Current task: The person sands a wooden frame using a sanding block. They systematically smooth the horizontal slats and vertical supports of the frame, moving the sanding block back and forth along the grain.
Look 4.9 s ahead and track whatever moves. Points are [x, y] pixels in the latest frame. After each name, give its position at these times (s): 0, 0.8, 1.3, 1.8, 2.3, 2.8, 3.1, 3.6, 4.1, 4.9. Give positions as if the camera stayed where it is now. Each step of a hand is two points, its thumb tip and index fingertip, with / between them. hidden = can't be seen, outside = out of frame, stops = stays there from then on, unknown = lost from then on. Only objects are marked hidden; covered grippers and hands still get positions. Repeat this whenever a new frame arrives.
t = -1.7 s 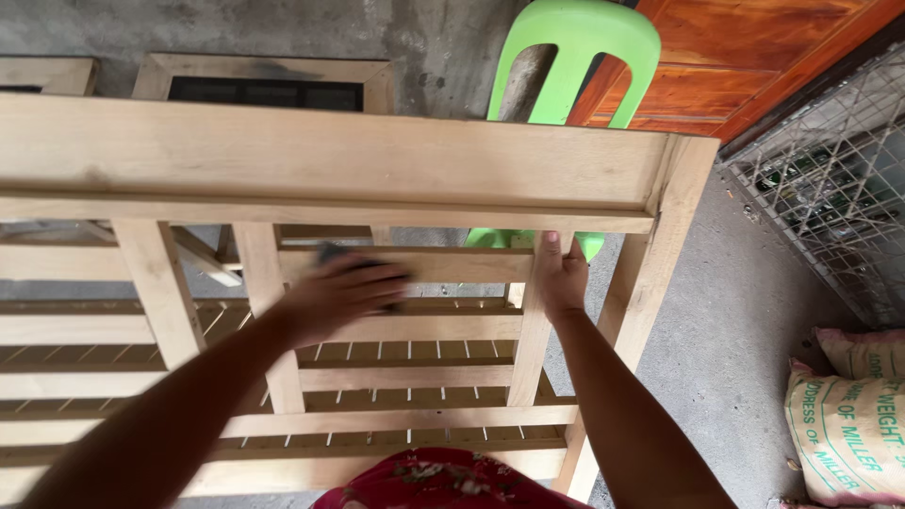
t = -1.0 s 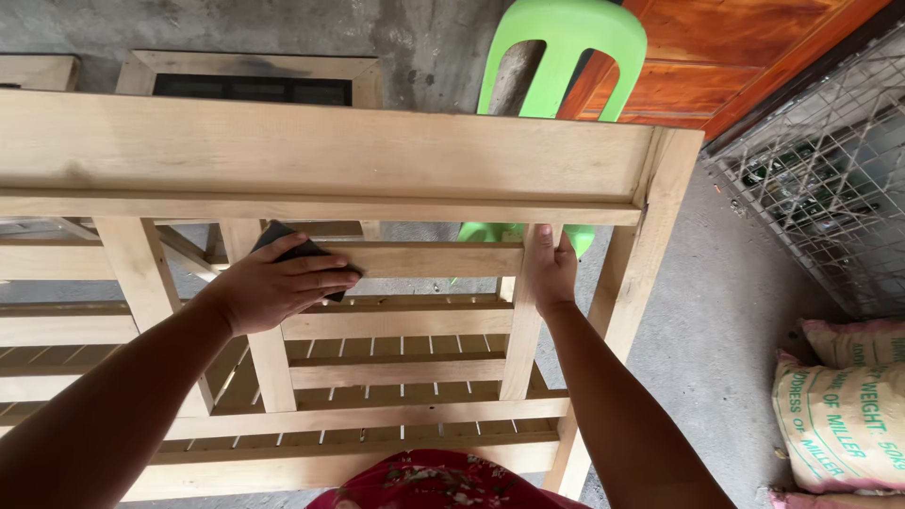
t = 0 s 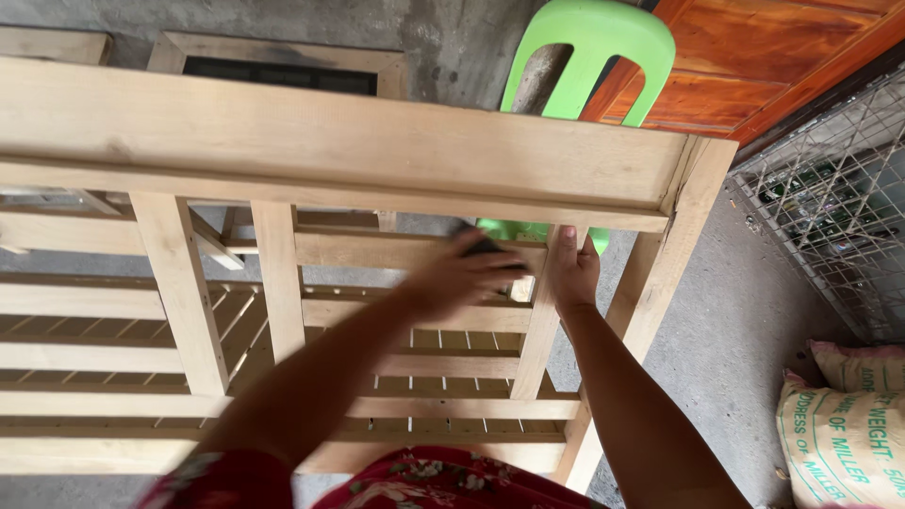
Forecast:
black sanding block: [482, 254] [384, 259] [486, 258] [477, 248] [396, 253] [354, 243] [482, 255] [477, 309] [462, 310] [432, 306]
left hand: [485, 296]/[519, 286] [383, 294]/[422, 281] [488, 300]/[519, 284] [479, 275]/[528, 257] [424, 271]/[448, 240] [407, 242]/[402, 234] [515, 291]/[538, 262] [483, 310]/[486, 305] [473, 313]/[489, 311] [454, 308]/[466, 298]

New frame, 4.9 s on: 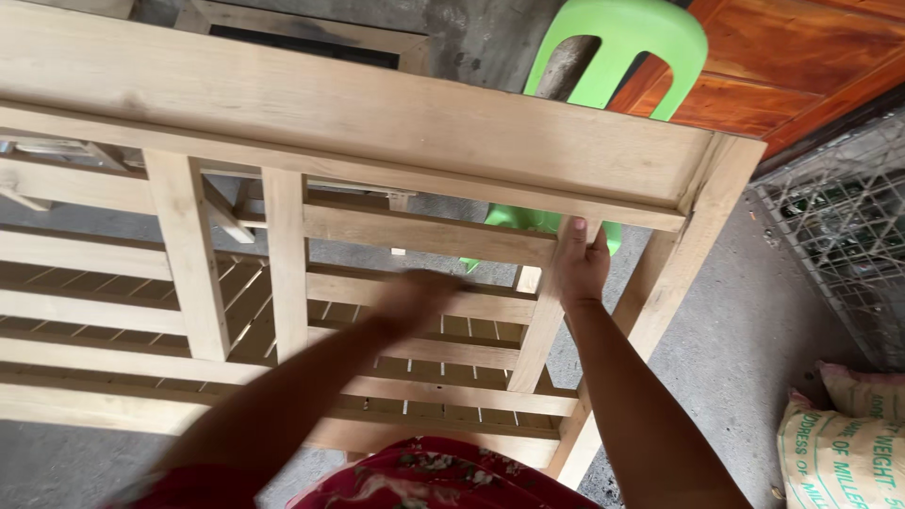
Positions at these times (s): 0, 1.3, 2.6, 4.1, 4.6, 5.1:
black sanding block: [436, 290] [353, 293] [468, 316] [358, 299] [387, 299] [352, 297]
left hand: [457, 293]/[470, 285] [382, 296]/[379, 266] [348, 267]/[357, 257] [279, 224]/[291, 226] [280, 227]/[293, 233] [273, 226]/[293, 234]
right hand: [575, 212]/[569, 210] [551, 289]/[543, 286] [459, 335]/[480, 307] [397, 280]/[451, 306] [360, 281]/[417, 302] [305, 287]/[375, 292]

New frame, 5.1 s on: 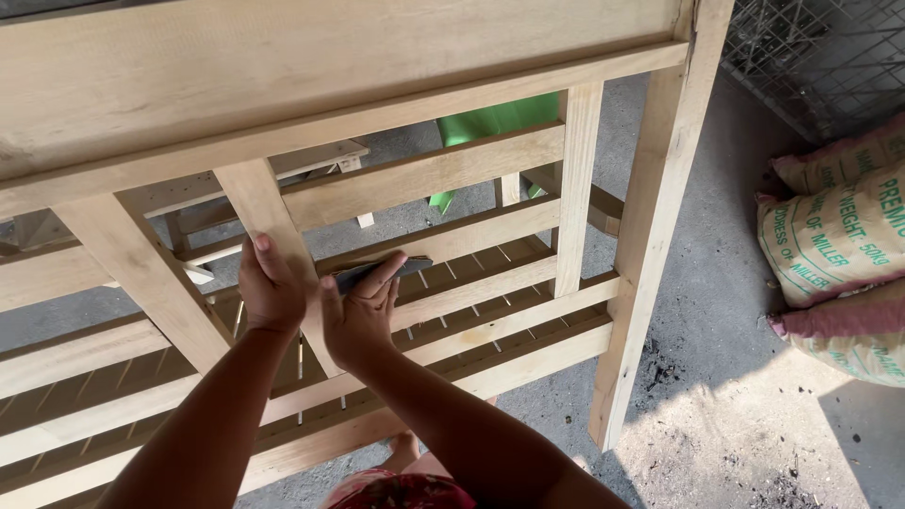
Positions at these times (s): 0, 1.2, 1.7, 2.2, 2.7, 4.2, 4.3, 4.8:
black sanding block: [376, 276] [404, 257] [368, 267] [523, 227] [344, 273] [417, 247] [496, 221] [342, 271]
right hand: [323, 287]/[397, 260] [392, 253]/[456, 237] [337, 273]/[411, 244] [565, 236]/[537, 215] [372, 272]/[371, 265] [440, 246]/[448, 249] [521, 224]/[511, 226] [364, 266]/[369, 261]

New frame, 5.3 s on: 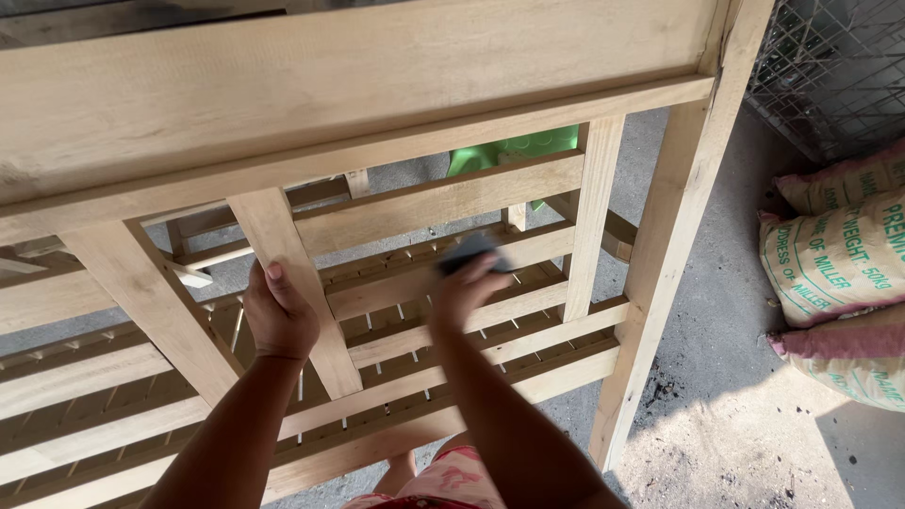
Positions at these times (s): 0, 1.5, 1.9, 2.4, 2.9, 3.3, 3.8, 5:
black sanding block: [471, 257] [507, 249] [417, 290] [422, 288] [463, 279] [537, 238] [529, 249] [590, 200]
right hand: [485, 256]/[496, 261] [505, 240]/[558, 229] [422, 281]/[475, 255] [411, 287]/[470, 262] [459, 272]/[515, 252] [531, 231]/[589, 220] [525, 240]/[582, 229] [607, 194]/[653, 175]

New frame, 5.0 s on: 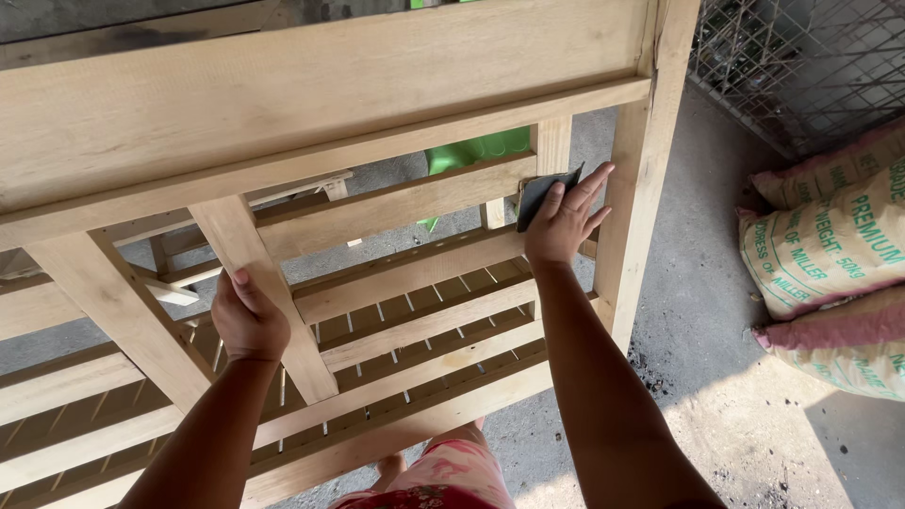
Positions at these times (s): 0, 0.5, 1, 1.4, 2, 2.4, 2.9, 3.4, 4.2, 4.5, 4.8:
black sanding block: [547, 199] [528, 233] [462, 261] [355, 302] [312, 321] [372, 291] [460, 262] [420, 277] [347, 286] [331, 314] [361, 323]
left hand: [238, 267]/[257, 273] [241, 265]/[255, 269] [237, 266]/[255, 266] [225, 265]/[256, 261] [222, 275]/[252, 268] [216, 276]/[250, 262] [227, 272]/[250, 265] [238, 271]/[259, 277] [236, 272]/[264, 279] [260, 295]/[227, 278] [386, 364]/[398, 316]
right hand: [562, 192]/[604, 173] [531, 217]/[579, 205] [470, 224]/[479, 231] [351, 300]/[371, 272] [317, 316]/[327, 277] [371, 282]/[384, 256] [459, 241]/[470, 222] [415, 257]/[427, 239] [347, 271]/[350, 263] [330, 291]/[330, 282] [369, 341]/[374, 326]

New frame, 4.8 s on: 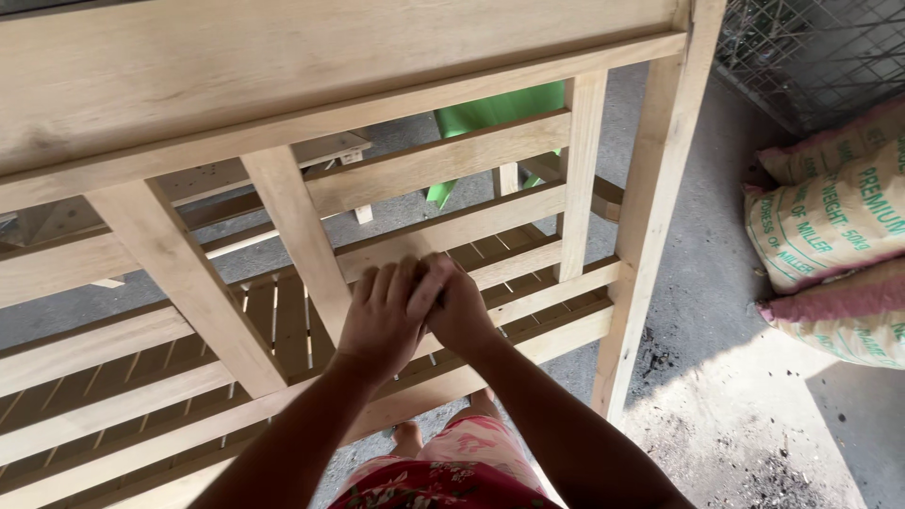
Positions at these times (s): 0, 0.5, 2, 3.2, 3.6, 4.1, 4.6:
black sanding block: [404, 276] [434, 290] [542, 246] [529, 255] [475, 284] [486, 278] [476, 279]
left hand: [432, 314]/[450, 262] [458, 309]/[425, 275] [547, 237]/[534, 254] [543, 258]/[538, 220] [467, 293]/[503, 262] [467, 303]/[518, 271] [462, 299]/[502, 272]
right hand: [413, 293]/[417, 279] [590, 232]/[600, 211] [575, 217]/[573, 199] [572, 219]/[571, 205] [573, 216]/[567, 202] stops

